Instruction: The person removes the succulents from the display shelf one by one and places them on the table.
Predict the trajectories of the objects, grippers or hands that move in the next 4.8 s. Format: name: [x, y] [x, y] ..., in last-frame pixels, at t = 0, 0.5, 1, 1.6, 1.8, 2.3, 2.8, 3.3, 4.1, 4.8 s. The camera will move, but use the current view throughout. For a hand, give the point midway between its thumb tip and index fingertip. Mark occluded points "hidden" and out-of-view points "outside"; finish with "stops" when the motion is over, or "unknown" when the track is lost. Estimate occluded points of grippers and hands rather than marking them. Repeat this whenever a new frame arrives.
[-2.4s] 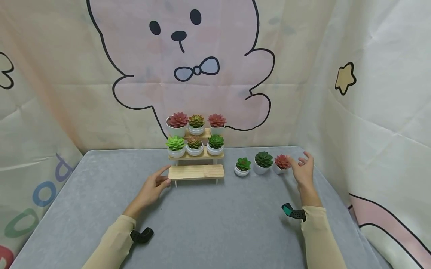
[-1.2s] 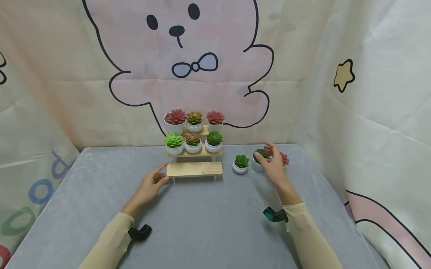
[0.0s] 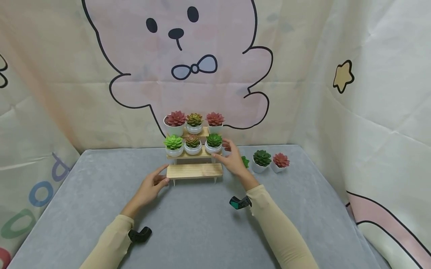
green succulent in round white pot: [214, 143] [214, 143] [213, 143] [213, 143] [213, 144] [216, 143] [220, 144] [224, 146] [230, 158] [239, 167]
right hand: [220, 146] [219, 145] [215, 145] [215, 146] [215, 146] [217, 145] [221, 146] [225, 148] [232, 160] [240, 171]

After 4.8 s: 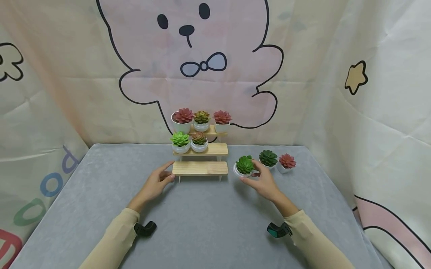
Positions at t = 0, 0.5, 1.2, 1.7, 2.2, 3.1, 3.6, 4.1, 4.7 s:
green succulent in round white pot: [244, 167] [251, 176] [252, 184] stops
right hand: [246, 170] [253, 179] [254, 187] [254, 188] [255, 188] [263, 178] [257, 171] [241, 163] [228, 158]

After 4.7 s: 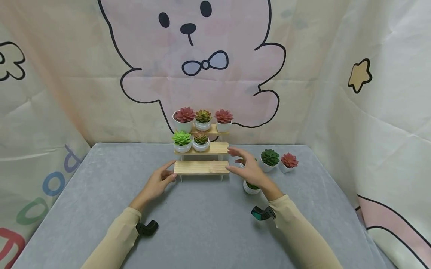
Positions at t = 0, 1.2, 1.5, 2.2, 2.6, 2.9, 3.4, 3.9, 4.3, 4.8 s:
brownish succulent in round white pot: [201, 141] [201, 141] [201, 141] [200, 141] [200, 141] [200, 141] [201, 142] [203, 143] [206, 145] [208, 148]
right hand: [229, 157] [211, 145] [209, 143] [205, 142] [205, 142] [205, 142] [204, 143] [205, 143] [208, 144] [211, 149]

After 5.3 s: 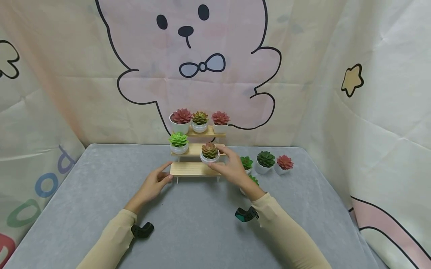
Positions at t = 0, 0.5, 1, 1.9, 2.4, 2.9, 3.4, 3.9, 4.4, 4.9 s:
brownish succulent in round white pot: [210, 153] [216, 158] [231, 159] [252, 166] [264, 171] [270, 175] [271, 180] stops
right hand: [213, 155] [219, 160] [233, 160] [255, 168] [267, 172] [275, 176] [276, 183] stops

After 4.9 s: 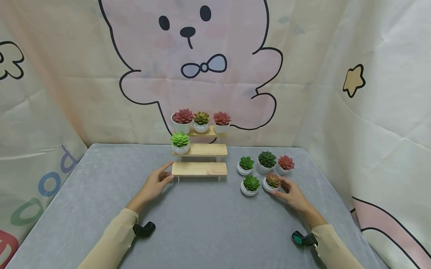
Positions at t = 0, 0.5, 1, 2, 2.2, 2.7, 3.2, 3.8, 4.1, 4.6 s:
right hand: [276, 186] [282, 182] [284, 176] [255, 168] [247, 167] [231, 167] [219, 167] [207, 162] [203, 157] [196, 149]

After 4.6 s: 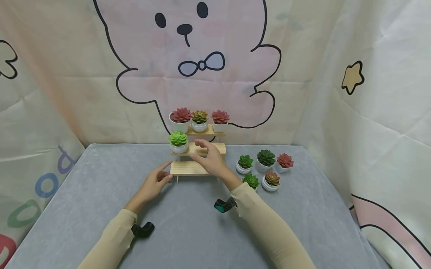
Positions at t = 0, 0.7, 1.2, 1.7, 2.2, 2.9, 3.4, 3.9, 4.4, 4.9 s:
lime green succulent in white pot: [178, 142] [178, 142] [178, 142] [178, 141] [179, 142] [178, 142] [180, 142] [184, 143] [190, 143] [196, 145]
right hand: [194, 148] [186, 144] [184, 143] [184, 143] [182, 144] [183, 144] [183, 144] [187, 144] [193, 146] [199, 148]

